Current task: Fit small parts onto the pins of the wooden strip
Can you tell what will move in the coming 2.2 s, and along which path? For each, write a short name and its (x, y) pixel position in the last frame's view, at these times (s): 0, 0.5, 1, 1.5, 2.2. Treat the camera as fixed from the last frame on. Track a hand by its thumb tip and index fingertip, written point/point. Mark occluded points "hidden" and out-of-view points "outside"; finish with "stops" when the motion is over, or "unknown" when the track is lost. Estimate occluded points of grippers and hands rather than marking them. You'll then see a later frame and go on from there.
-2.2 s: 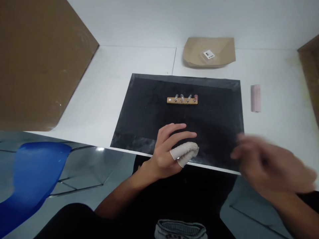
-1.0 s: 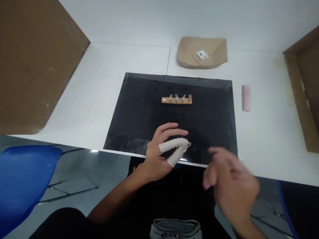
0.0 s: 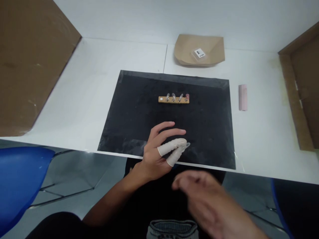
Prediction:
clear nail tip on metal holder: (187, 145) (186, 140) (182, 138) (180, 137) (183, 140)
left hand: (182, 145)/(185, 143) (181, 142)/(184, 140) (178, 141)/(182, 139) (177, 139)/(181, 137) (180, 141)/(183, 140)
right hand: (187, 166)/(177, 180) (185, 159)/(176, 167) (178, 166)/(165, 178) (171, 170)/(165, 187) (183, 164)/(175, 179)

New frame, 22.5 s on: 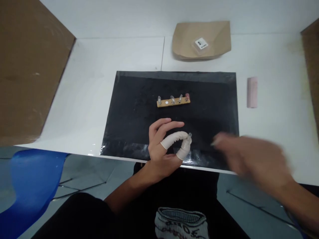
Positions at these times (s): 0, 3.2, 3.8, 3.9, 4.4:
clear nail tip on metal holder: (189, 137) (187, 150) (168, 110) (166, 102) (171, 101)
small white stick: (213, 144) hidden (185, 131) (186, 124) (183, 126)
left hand: (186, 136)/(187, 136) (185, 145)/(185, 144) (167, 109)/(168, 107) (165, 104)/(166, 103) (169, 102)/(169, 102)

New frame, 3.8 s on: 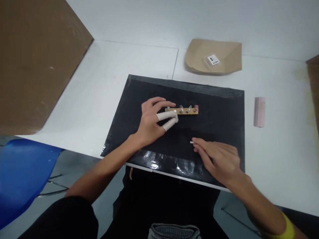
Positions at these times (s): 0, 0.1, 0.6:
clear nail tip on metal holder: (176, 119) (175, 111) (179, 110)
small white stick: (192, 142) (194, 135) (189, 137)
left hand: (175, 117)/(176, 116) (173, 112)/(175, 111) (177, 111)/(177, 110)
right hand: (200, 145)/(192, 140) (198, 140)/(191, 134) (192, 140)/(187, 136)

